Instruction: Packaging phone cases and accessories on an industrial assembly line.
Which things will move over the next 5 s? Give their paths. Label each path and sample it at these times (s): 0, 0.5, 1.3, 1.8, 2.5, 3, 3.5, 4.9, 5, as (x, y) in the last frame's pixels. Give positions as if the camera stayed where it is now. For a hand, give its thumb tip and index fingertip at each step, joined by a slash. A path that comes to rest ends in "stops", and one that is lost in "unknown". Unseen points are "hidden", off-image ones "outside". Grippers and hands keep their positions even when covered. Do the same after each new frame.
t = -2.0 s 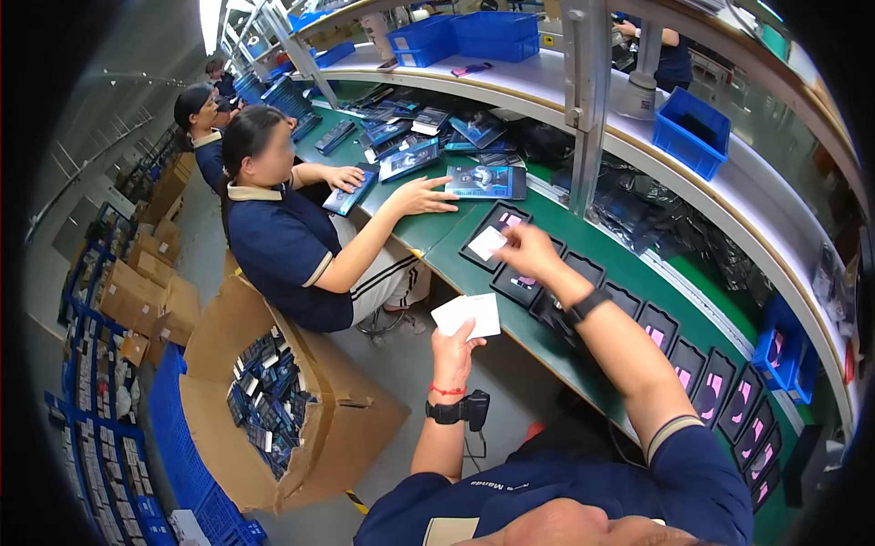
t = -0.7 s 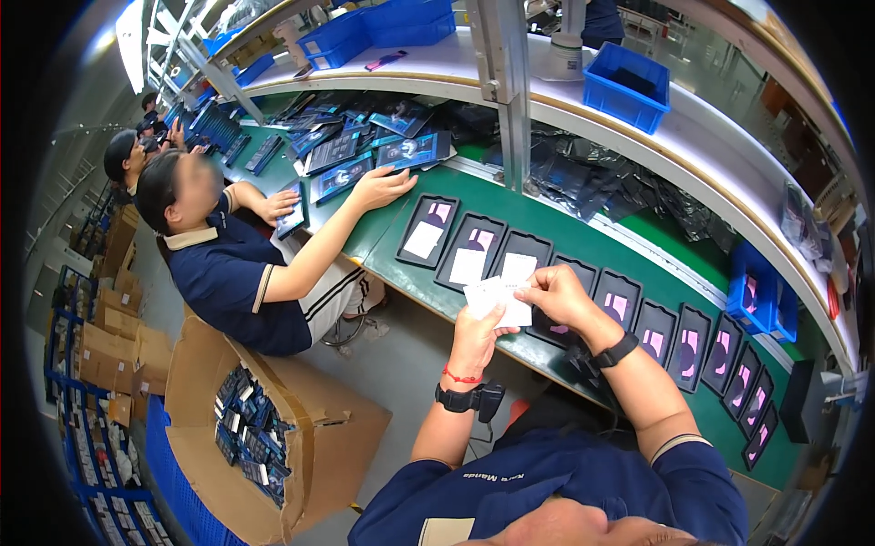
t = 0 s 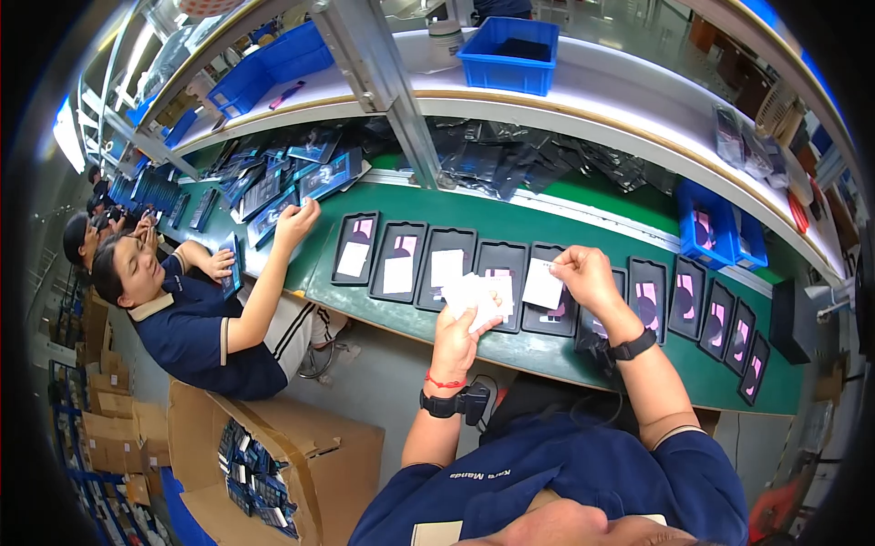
stack of white cards: (473, 299) (537, 298) (585, 307) (607, 300) (675, 302) (692, 312) (695, 319) hidden hidden
left hand: (478, 302)/(481, 285) (546, 304)/(546, 288) (590, 317)/(588, 300) (615, 312)/(614, 296) (674, 310)/(676, 299) (700, 325)/(699, 315) (702, 327)/(701, 319) (606, 292)/(615, 272) (578, 276)/(584, 255)
right hand: (552, 271)/(555, 269) (578, 295)/(579, 300) (608, 293)/(621, 308) (638, 297)/(636, 297) (701, 311)/(697, 316) (709, 316)/(707, 327) (736, 331)/(744, 330) (752, 365)/(764, 353) (756, 364)/(768, 351)

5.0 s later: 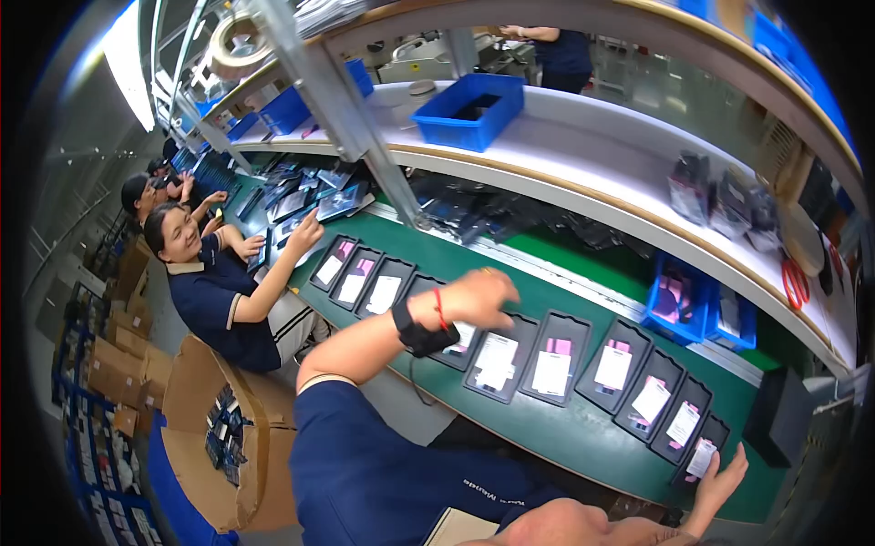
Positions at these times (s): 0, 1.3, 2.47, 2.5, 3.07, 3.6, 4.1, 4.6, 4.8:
black plastic tray: (332, 263) (330, 260) (285, 257) (285, 257) hidden hidden hidden hidden hidden
silver anti-static bag: hidden (321, 256) (285, 257) (285, 257) hidden hidden hidden hidden hidden
silver anti-static bag: hidden hidden (464, 222) (462, 230) (413, 312) stops
silver anti-static bag: hidden hidden hidden hidden hidden (451, 214) (386, 288) stops
silver anti-static bag: hidden hidden hidden hidden hidden (495, 219) (461, 309) (457, 321) (457, 321)
left hand: (506, 324)/(519, 306) (319, 281)/(330, 268) (449, 218)/(458, 198) (449, 217)/(458, 199) (451, 216)/(457, 197) (437, 225)/(456, 209) (390, 338)/(395, 305) (414, 254)/(420, 239) (430, 231)/(443, 221)
right hand: (717, 456)/(736, 443) (470, 206)/(466, 196) (470, 238)/(472, 229) (459, 259)/(461, 248) (456, 279)/(469, 269) (493, 182)/(499, 173) (454, 359)/(469, 335) (445, 230)/(431, 208) (451, 230)/(445, 219)

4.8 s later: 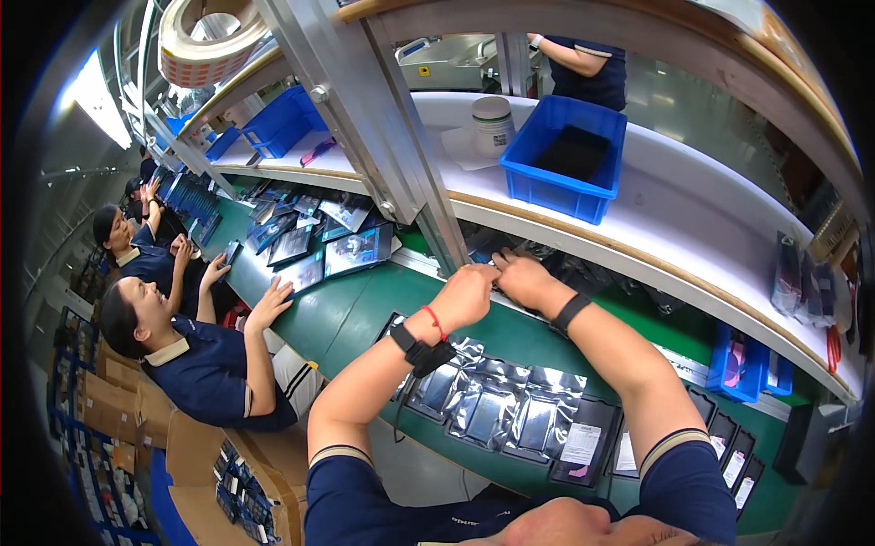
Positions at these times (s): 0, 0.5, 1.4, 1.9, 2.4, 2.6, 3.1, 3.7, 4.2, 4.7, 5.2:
black plastic tray: (440, 385) (440, 385) (440, 385) (358, 344) (328, 330) (328, 330) (328, 330) (328, 330) hidden hidden hidden
black plastic tray: (487, 407) (487, 407) (487, 407) (393, 357) (366, 340) stops
black plastic tray: (540, 418) (540, 418) (540, 418) (437, 361) (424, 348) stops
black plastic tray: (582, 442) (582, 442) (590, 434) (473, 376) (479, 382) stops
black plastic tray: (628, 448) (628, 448) (638, 439) (519, 393) (526, 396) stops
black plastic tray: (687, 431) (687, 431) (687, 431) (687, 431) (687, 431) (673, 419) (582, 415) (582, 415) (578, 396) (577, 415) (573, 414)
black plastic tray: (714, 452) (714, 452) (714, 452) (714, 452) (714, 452) (706, 446) (631, 429) stops
black plastic tray: (734, 464) (734, 464) (734, 464) (734, 464) (734, 464) (726, 458) (678, 444) stops
black plastic tray: (745, 487) (745, 487) (745, 487) (745, 487) (740, 484) (739, 478) (707, 459) stops
silver anti-static bag: (487, 403) (487, 403) (487, 403) (394, 358) (366, 340) stops
silver anti-static bag: (443, 379) (443, 379) (443, 379) (360, 347) (328, 330) (328, 330) (328, 330) (328, 330) hidden hidden hidden
silver anti-static bag: (543, 412) (543, 412) (543, 412) (439, 359) (424, 346) stops
silver anti-static bag: hidden (544, 294) (597, 433) (475, 373) (479, 382) stops
silver anti-static bag: hidden (585, 311) (646, 433) (522, 388) (526, 394) stops
silver anti-static bag: hidden hidden hidden hidden hidden hidden hidden (562, 283) (580, 403) (577, 414) (573, 414)
silver anti-static bag: hidden hidden hidden hidden hidden hidden hidden (607, 287) (631, 416) (634, 431) (634, 431)
silver anti-static bag: hidden hidden hidden hidden hidden hidden hidden hidden hidden (603, 288) (694, 368)
left hand: (489, 291)/(502, 277) (534, 287)/(558, 258) (590, 495)/(592, 449) (479, 428)/(473, 387) (640, 504)/(671, 474) (665, 496)/(686, 467) (567, 430)/(604, 393) (540, 303)/(558, 275) (589, 459)/(595, 419) (580, 481)/(582, 426) (548, 290)/(538, 250)
right hand: (507, 283)/(497, 269) (575, 295)/(564, 288) (626, 478)/(625, 458) (506, 449)/(503, 426) (745, 478)/(761, 462) (738, 464)/(757, 447) (672, 436)/(702, 391) (607, 302)/(607, 278) (612, 462)/(622, 432) (601, 311)/(589, 259) (699, 413)/(690, 382)

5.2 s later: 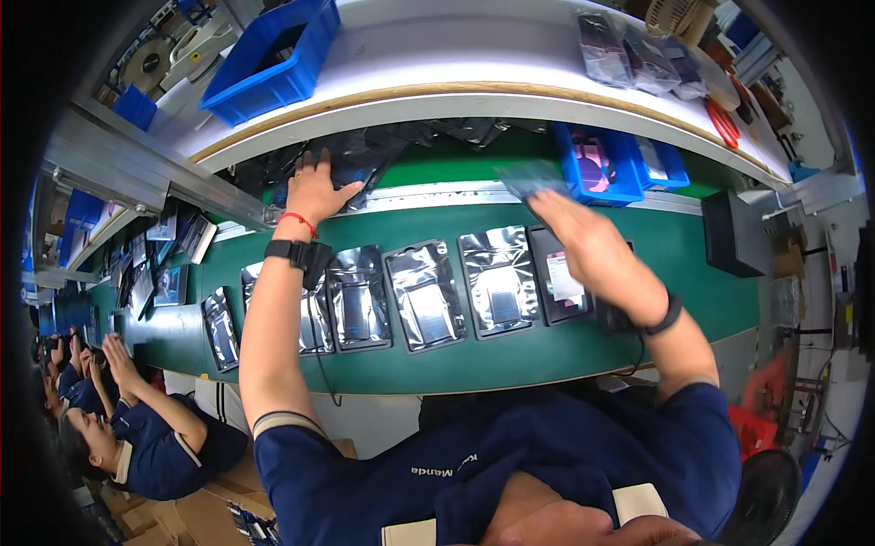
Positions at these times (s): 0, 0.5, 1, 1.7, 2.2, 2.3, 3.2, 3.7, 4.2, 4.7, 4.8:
black plastic tray: (256, 293) (256, 293) (256, 293) (256, 293) (260, 312) (255, 313) hidden hidden hidden hidden hidden
black plastic tray: (312, 311) (312, 311) (312, 311) (312, 311) (308, 308) (301, 309) hidden hidden (185, 321) stops
black plastic tray: (360, 298) (360, 298) (360, 298) (360, 298) (355, 309) (345, 310) hidden hidden (206, 312) stops
black plastic tray: (425, 295) (425, 295) (425, 295) (425, 295) (422, 299) (404, 301) hidden hidden (231, 300) stops
black plastic tray: (498, 281) (498, 281) (498, 281) (498, 281) (490, 285) (465, 284) hidden hidden (264, 284) stops
black plastic tray: (561, 274) (561, 274) (561, 274) (561, 274) (549, 281) (523, 278) (307, 279) stops
black plastic tray: (614, 277) (614, 277) (619, 277) (625, 277) (596, 288) (575, 280) (357, 286) stops
silver anti-static bag: (256, 293) (256, 293) (256, 293) (256, 293) (260, 311) (256, 313) hidden hidden hidden hidden hidden
silver anti-static bag: (312, 311) (312, 311) (312, 311) (312, 311) (307, 310) (300, 312) hidden hidden (181, 346) stops
silver anti-static bag: (360, 298) (360, 298) (360, 298) (360, 298) (354, 313) (342, 314) hidden hidden (202, 332) stops
silver anti-static bag: (425, 295) (425, 295) (425, 295) (425, 295) (421, 303) (402, 306) hidden hidden (229, 325) stops
silver anti-static bag: (498, 281) (498, 281) (498, 281) (498, 281) (488, 291) (462, 290) hidden hidden (262, 308) stops
silver anti-static bag: (536, 186) (549, 255) (555, 256) (564, 258) (550, 276) (524, 274) (304, 290) stops
silver anti-static bag: (335, 175) (314, 186) (345, 171) (628, 272) (596, 292) (574, 284) (359, 290) stops
stack of black trays: hidden hidden hidden hidden hidden hidden hidden (715, 224) (708, 216) (683, 252) (649, 243)
left hand: (348, 185)/(322, 154) (357, 184)/(334, 156) (375, 190)/(367, 179) (422, 292)/(409, 278) (336, 319)/(280, 313) (324, 322)/(271, 314) (188, 319)/(163, 309) (647, 327)/(644, 304) (722, 246)/(709, 239) (671, 292)/(668, 264) (644, 301)/(639, 257)
right hand: (566, 231)/(533, 201) (536, 326)/(541, 272) (537, 261)/(528, 236) (634, 298)/(622, 277) (593, 336)/(595, 288) (577, 332)/(576, 283) (557, 231)/(574, 210) (735, 231)/(752, 231) (729, 232)/(749, 230) (741, 228)/(767, 222) (709, 227)/(721, 218)

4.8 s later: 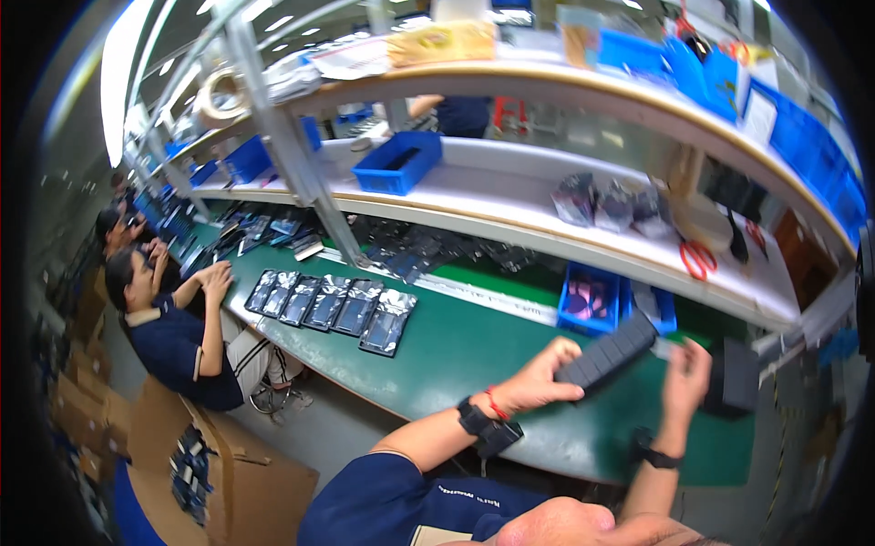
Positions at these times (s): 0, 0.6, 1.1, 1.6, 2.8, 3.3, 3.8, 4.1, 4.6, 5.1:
stack of black trays: (607, 358) (473, 349) (455, 345) (433, 339) (543, 367) (572, 391) (599, 407) (645, 428) (658, 441) hidden
black plastic tray: hidden hidden hidden (492, 355) (457, 340) stops
black plastic tray: hidden hidden hidden hidden hidden hidden hidden (596, 409) (550, 376) (550, 376)
left hand: (581, 394)/(585, 359) (465, 346)/(466, 349) (462, 351)/(453, 348) (446, 334)/(438, 328) (538, 359)/(527, 363) (584, 385)/(575, 387) (615, 403)/(605, 405) (616, 406)/(604, 411) (659, 422)/(651, 422) (677, 436)/(672, 433)
right hand: (675, 354)/(690, 347) (475, 345)/(489, 356) (551, 365)/(561, 365) (518, 342)/(515, 348) (561, 370)/(566, 376) (588, 387)/(589, 394) (615, 402)/(617, 408) (665, 422)/(663, 428) (681, 442)/(682, 435) (679, 431)/(674, 434)

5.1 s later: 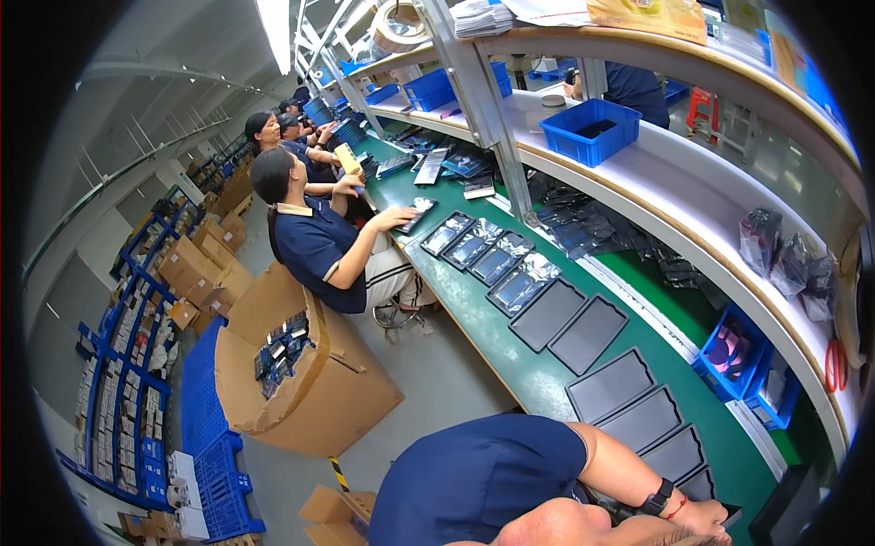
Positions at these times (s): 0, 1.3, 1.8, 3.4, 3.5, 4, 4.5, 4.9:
black plastic tray: (610, 386) (610, 386) (581, 367) (577, 374) stops
bunch of pink stickers: hidden (728, 352) (722, 352) (513, 306) (480, 298) (496, 295) (545, 320) (580, 349)
pink sticker: hidden hidden hidden hidden hidden hidden (577, 354) (576, 378)
left hand: (714, 541)/(713, 534) (628, 448)/(658, 426) (565, 396)/(581, 360) (507, 311)/(522, 309) (480, 304)/(490, 299) (503, 303)/(510, 296) (547, 328)/(556, 318) (581, 354)/(590, 345)
right hand: (719, 538)/(714, 537) (750, 382)/(762, 374) (719, 366)/(733, 335) (544, 293)/(548, 276) (539, 285)/(546, 273) (565, 307)/(569, 299) (586, 350)/(597, 336) (608, 367)/(621, 356)

